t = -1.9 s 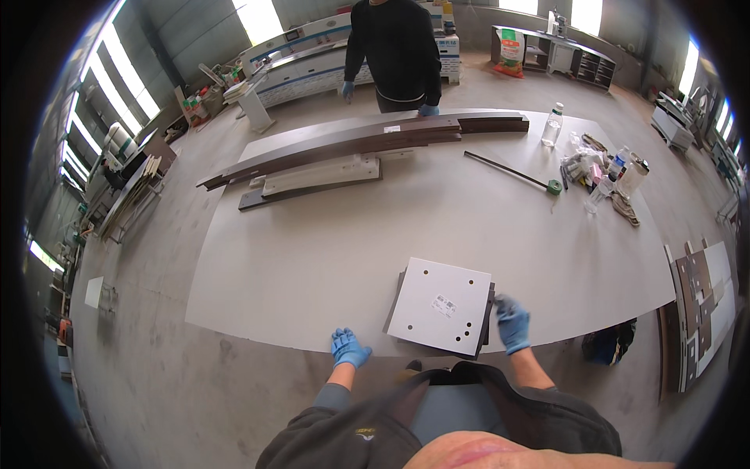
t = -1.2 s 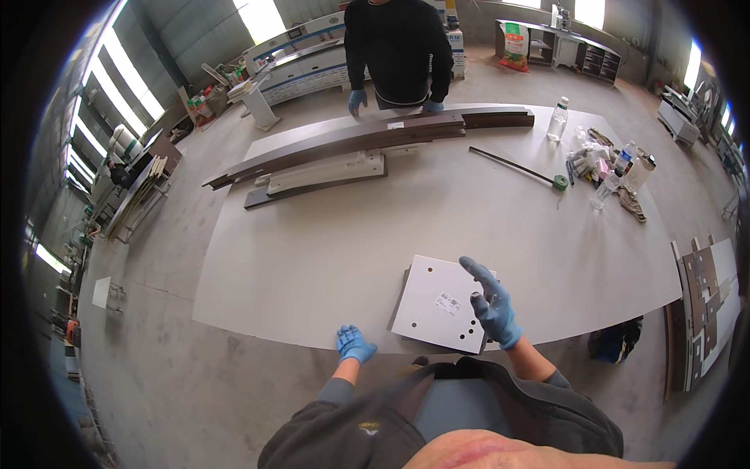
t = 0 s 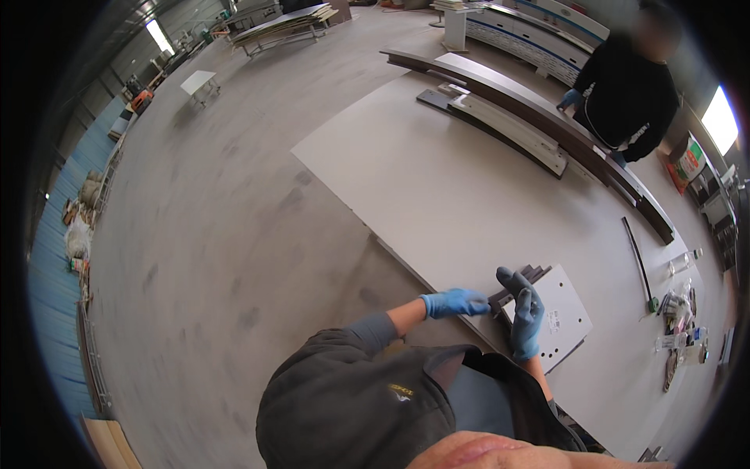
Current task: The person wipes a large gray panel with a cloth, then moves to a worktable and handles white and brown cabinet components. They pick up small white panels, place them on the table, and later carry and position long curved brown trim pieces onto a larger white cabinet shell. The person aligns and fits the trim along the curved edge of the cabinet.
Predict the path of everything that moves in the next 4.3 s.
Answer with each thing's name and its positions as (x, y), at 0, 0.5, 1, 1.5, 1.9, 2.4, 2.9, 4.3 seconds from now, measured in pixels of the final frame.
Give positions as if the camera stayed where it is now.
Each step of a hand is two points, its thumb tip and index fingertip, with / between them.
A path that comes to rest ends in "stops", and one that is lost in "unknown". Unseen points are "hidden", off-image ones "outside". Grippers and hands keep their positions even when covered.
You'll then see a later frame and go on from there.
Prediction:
left hand: (486, 311)/(484, 298) (449, 300)/(461, 293) (453, 310)/(446, 323) (440, 308)/(434, 310) (392, 271)/(388, 278) (287, 307)/(289, 316) (278, 228)/(281, 236) (246, 138)/(245, 145)
right hand: (526, 287)/(512, 271) (477, 221)/(449, 196) (489, 223)/(465, 211) (449, 237)/(433, 238) (423, 219)/(418, 224) (401, 214)/(398, 224) (408, 203)/(407, 214) (300, 131)/(305, 135)

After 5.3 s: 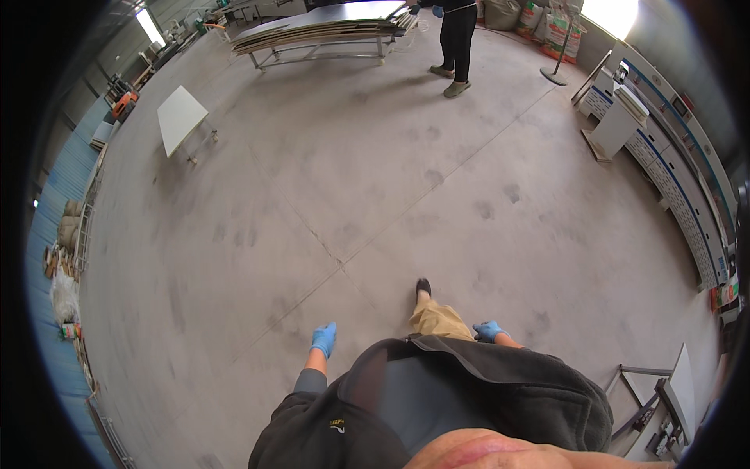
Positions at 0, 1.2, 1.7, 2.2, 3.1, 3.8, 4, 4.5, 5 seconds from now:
left hand: (334, 322)/(336, 330) (322, 136)/(322, 141) (355, 129)/(352, 133) (368, 114)/(363, 115) (487, 230)/(482, 227) (566, 408)/(561, 403) (576, 405)/(570, 402) (630, 438)/(628, 422) (634, 442)/(635, 422)
right hand: (471, 325)/(474, 333) (416, 139)/(420, 149) (434, 135)/(434, 145) (398, 182)/(392, 192) (466, 335)/(458, 333) (450, 455)/(443, 454) outside outside outside

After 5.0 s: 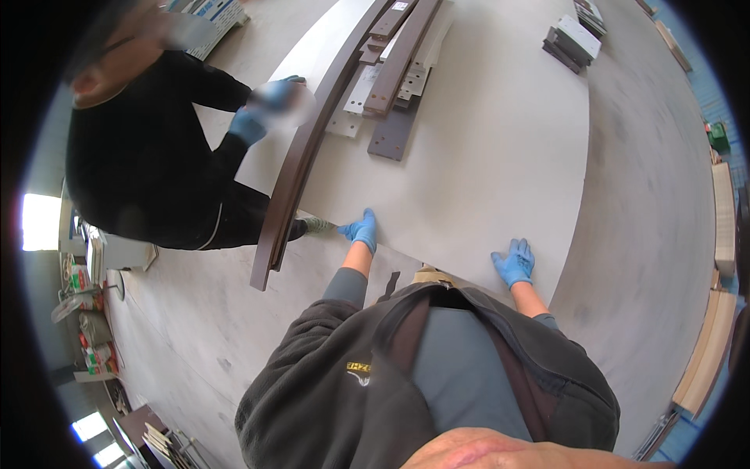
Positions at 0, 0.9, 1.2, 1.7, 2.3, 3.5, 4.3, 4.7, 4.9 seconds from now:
left hand: (371, 208)/(337, 227) (377, 205)/(338, 202) (504, 235)/(479, 214) (542, 267)/(529, 243) (555, 230)/(534, 212) (574, 71)/(556, 72) (570, 48)/(554, 52) stops
right hand: (496, 255)/(515, 242) (516, 280)/(531, 269) (566, 337)/(566, 340) (585, 303)/(583, 303) (609, 277)/(605, 285) (603, 69)/(599, 73) (572, 30)/(564, 35) stops

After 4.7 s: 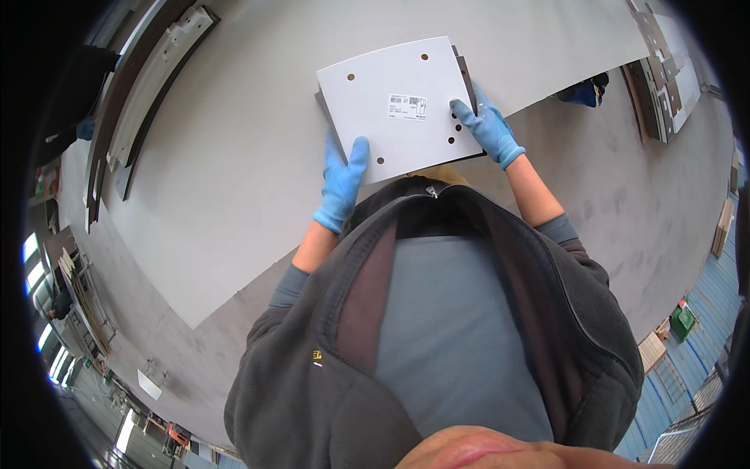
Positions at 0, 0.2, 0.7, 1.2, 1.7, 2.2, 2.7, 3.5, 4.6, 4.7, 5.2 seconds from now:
left hand: (366, 139)/(341, 122) (368, 140)/(339, 123) (366, 144)/(338, 127) (365, 148)/(338, 127) (367, 150)/(338, 131) (366, 152)/(337, 131) (368, 151)/(336, 130) (366, 152)/(341, 130) (320, 125)/(357, 120) (315, 125)/(351, 120) (311, 113)/(341, 109)
right hand: (449, 100)/(461, 83) (449, 102)/(461, 85) (449, 105)/(460, 88) (451, 107)/(464, 87) (451, 108)/(463, 90) (453, 110)/(465, 90) (453, 108)/(465, 91) (452, 108)/(469, 91) (452, 105)/(456, 92) (461, 102)/(462, 91) (469, 119)/(456, 130)

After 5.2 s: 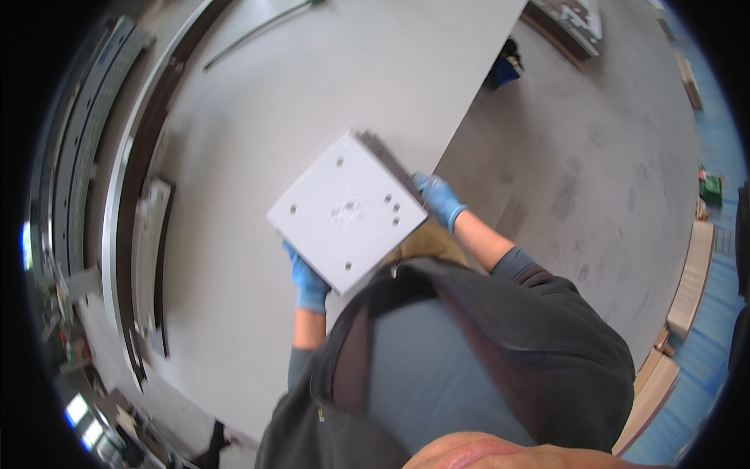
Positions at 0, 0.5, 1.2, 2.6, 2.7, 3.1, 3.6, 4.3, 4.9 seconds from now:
stack of small square panels, white on top: (347, 211) (344, 213) (345, 212) (340, 227) stops
left hand: (285, 241)/(307, 223) (286, 237)/(312, 218) (292, 246)/(322, 222) (304, 360)/(302, 350) (309, 382)/(308, 372) (304, 418)/(303, 411) (316, 445)/(319, 440) (269, 468)/(266, 464) (253, 456)/(253, 452)
right hand: (412, 175)/(408, 189) (370, 163)/(374, 164) (374, 179)/(375, 160) (329, 147)/(330, 94) (277, 255)/(248, 229) (281, 394)/(262, 381) (270, 418)/(258, 409) (250, 408)/(250, 401) (241, 407)/(251, 405)

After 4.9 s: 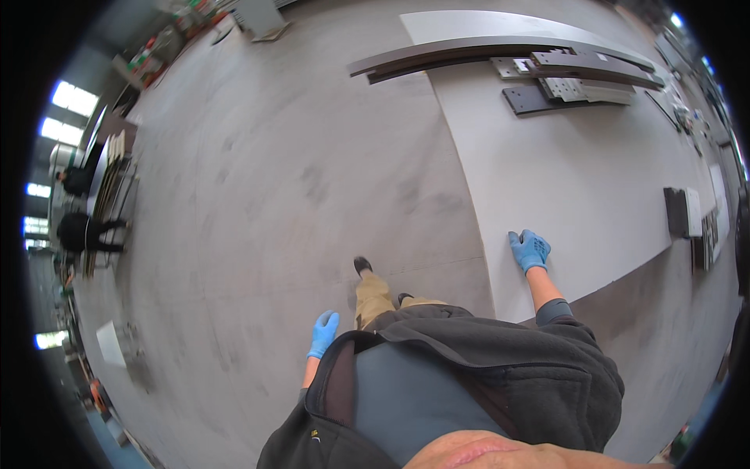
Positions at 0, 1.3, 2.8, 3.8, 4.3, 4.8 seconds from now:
bundle of long brown trim strips: (551, 47) (505, 32) (516, 28) (447, 15) (471, 141) (494, 373)
left hand: (335, 315)/(330, 311) (386, 65)/(393, 79) (514, 29)/(513, 47) (472, 9)/(475, 35) (492, 125)/(478, 171) (508, 370)/(474, 399)
right hand: (513, 234)/(521, 244) (393, 72)/(403, 81) (318, 52)/(332, 70) (262, 115)/(276, 135) (253, 209)/(263, 229) (255, 332)/(266, 344)

